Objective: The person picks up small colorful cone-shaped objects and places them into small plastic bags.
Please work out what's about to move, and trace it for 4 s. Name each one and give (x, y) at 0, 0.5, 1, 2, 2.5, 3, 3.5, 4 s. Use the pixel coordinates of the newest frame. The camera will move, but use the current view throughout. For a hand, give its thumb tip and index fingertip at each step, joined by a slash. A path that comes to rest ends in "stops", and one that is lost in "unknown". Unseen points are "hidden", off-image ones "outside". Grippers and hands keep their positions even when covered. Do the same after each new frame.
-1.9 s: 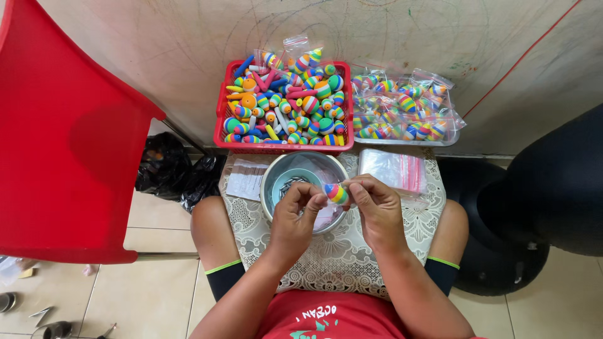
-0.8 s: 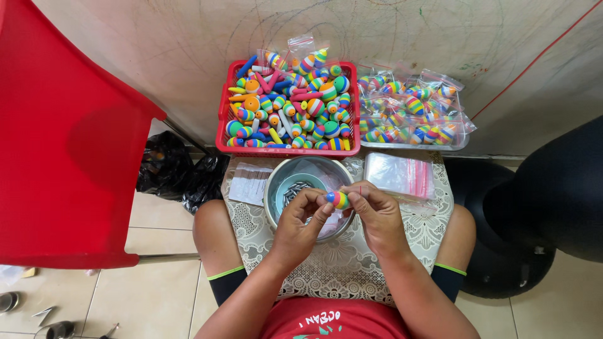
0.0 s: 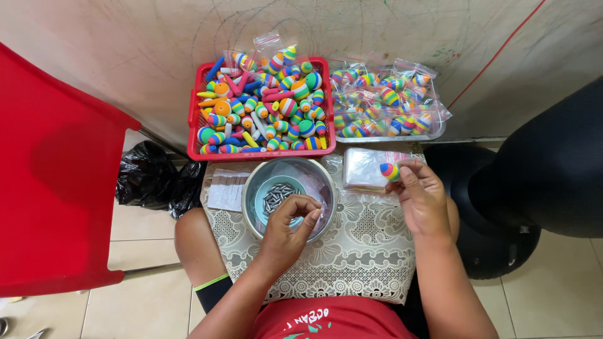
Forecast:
bagged rainbow cone with blue end: (391, 172) (384, 110) (366, 103) (365, 113) stops
left hand: (318, 211)/(314, 213) (322, 211)/(318, 213) (323, 213)/(320, 215) (313, 206)/(311, 211) (260, 206)/(260, 210) (318, 217)/(309, 212) (314, 223)/(311, 211) (316, 213)/(313, 205)
right hand: (404, 171)/(400, 165) (396, 106)/(397, 101) (371, 104)/(368, 101) (343, 193)/(340, 190) (348, 202)/(345, 200) (344, 204)/(343, 201) stops

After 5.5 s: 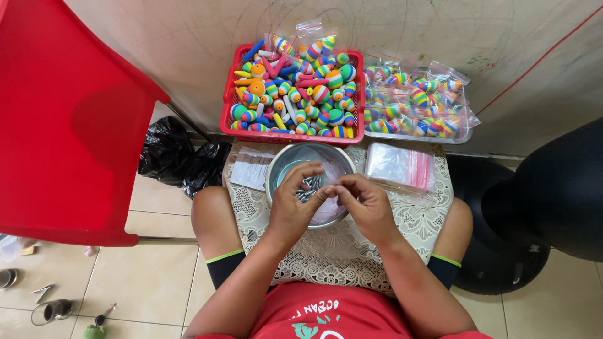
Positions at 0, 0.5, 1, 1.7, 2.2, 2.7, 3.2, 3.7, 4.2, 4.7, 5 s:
bagged rainbow cone with green end: (314, 50) (314, 50) (314, 50) (314, 50) (314, 50) (314, 50) (314, 50) (312, 33) (387, 30) (383, 39) (385, 34)
left hand: (332, 187)/(323, 170) (324, 178)/(322, 178) (322, 180)/(317, 179) (320, 178)/(324, 179) (323, 184)/(327, 181) (338, 197)/(327, 158) (339, 190)/(340, 190) (339, 197)/(336, 195) stops
right hand: (333, 189)/(330, 187) (362, 174)/(356, 172) (356, 177)/(355, 174) (346, 185)/(346, 184) (350, 189)/(349, 188) (347, 188)/(345, 186) (323, 107)/(328, 101) (323, 27)/(323, 23) (404, 29)/(396, 25) (399, 39)/(395, 31) (394, 36)/(395, 28)

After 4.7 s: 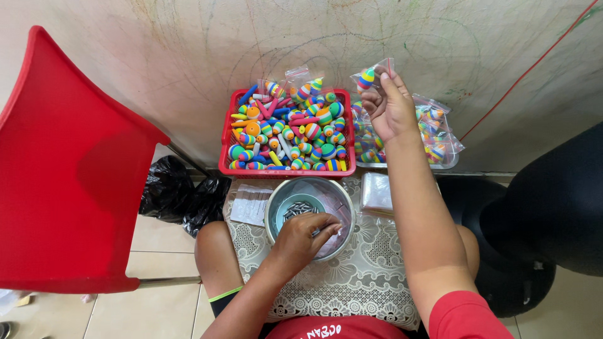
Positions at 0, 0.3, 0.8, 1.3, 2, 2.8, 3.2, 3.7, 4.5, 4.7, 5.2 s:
bagged rainbow cone with green end: (368, 78) (369, 74) (348, 77) (352, 74) (303, 91) (305, 92) (305, 92) (291, 87) (341, 113) hidden hidden
left hand: (338, 226)/(340, 226) (338, 227)/(340, 227) (341, 230)/(339, 228) (341, 229)/(339, 227) (343, 230)/(341, 228) (340, 232)/(339, 229) (343, 235)/(342, 233) (345, 239)/(339, 239) stops
right hand: (383, 78)/(378, 71) (378, 76)/(378, 69) (355, 73)/(356, 71) (359, 70)/(360, 67) (300, 97)/(303, 99) (347, 190)/(347, 190) (306, 121)/(308, 112) (282, 109)/(288, 110) (346, 97)/(339, 98) (311, 105)/(296, 96) (343, 101)/(333, 95)

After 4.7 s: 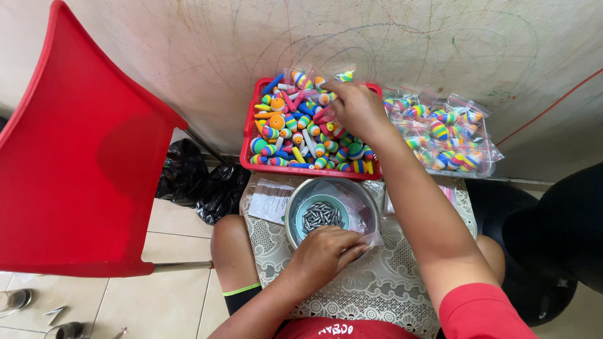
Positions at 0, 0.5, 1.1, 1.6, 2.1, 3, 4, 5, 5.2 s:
small empty clear zip bag: (370, 239) (370, 239) (369, 240) (371, 239) (370, 239) (371, 239) (356, 229) (356, 218) (358, 218)
bagged rainbow cone with green end: hidden hidden (336, 95) (431, 128) hidden hidden hidden hidden hidden
left hand: (366, 248)/(361, 246) (367, 249)/(363, 245) (366, 249)/(361, 246) (366, 248)/(362, 245) (367, 248)/(360, 247) (367, 249)/(361, 246) (350, 228)/(356, 225) (342, 223)/(347, 222) (340, 221)/(348, 220)
right hand: (339, 100)/(323, 89) (373, 97)/(361, 90) (343, 85)/(333, 91) (433, 113)/(441, 110) (340, 114)/(344, 99) (316, 92)/(314, 74) (439, 203)/(429, 193) (366, 218)/(364, 213) (367, 219)/(365, 213)

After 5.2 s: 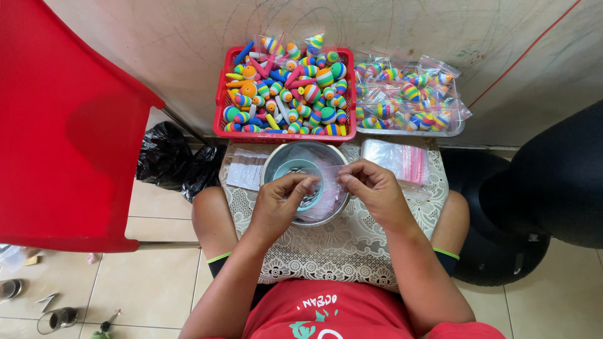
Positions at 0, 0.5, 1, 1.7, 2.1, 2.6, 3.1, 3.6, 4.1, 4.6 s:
small empty clear zip bag: (329, 176) (333, 183) (338, 191) (338, 188) (339, 186) (332, 179) (334, 178) (327, 188) stops
left hand: (311, 179)/(319, 178) (330, 198)/(319, 162) (341, 203)/(337, 174) (330, 199)/(325, 174) (325, 192)/(324, 183) (314, 180)/(313, 181) (312, 178)/(313, 177) (305, 184)/(309, 183) stops
right hand: (338, 177)/(336, 172) (341, 174)/(341, 191) (341, 194)/(350, 184) (349, 197)/(344, 193) (350, 198)/(343, 193) (343, 187)/(338, 183) (349, 187)/(344, 181) (343, 197)/(335, 192) stops

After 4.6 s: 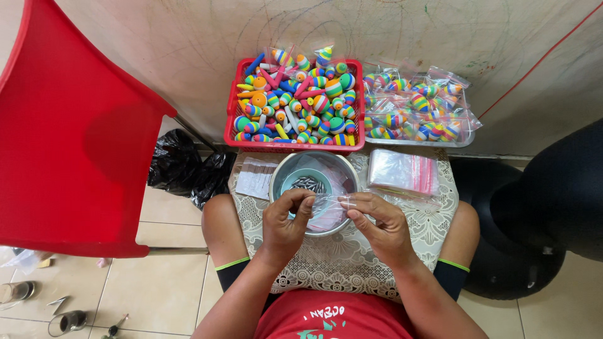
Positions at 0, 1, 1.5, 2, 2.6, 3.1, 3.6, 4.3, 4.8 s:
small empty clear zip bag: (331, 202) (327, 197) (329, 197) (328, 198) (324, 202) (319, 194) (308, 191) (315, 193) (303, 192)
left hand: (312, 199)/(315, 196) (310, 194)/(314, 192) (312, 196)/(314, 194) (310, 195)/(312, 193) (334, 204)/(333, 184) (329, 200)/(324, 181) (322, 195)/(314, 175) (328, 201)/(319, 178) (315, 196)/(307, 175)
right hand: (351, 211)/(341, 204) (345, 206)/(339, 200) (347, 206)/(339, 200) (345, 206)/(339, 200) (326, 208)/(318, 197) (343, 198)/(333, 192) (346, 194)/(338, 192) (329, 142)/(328, 127) (314, 130)/(308, 113)

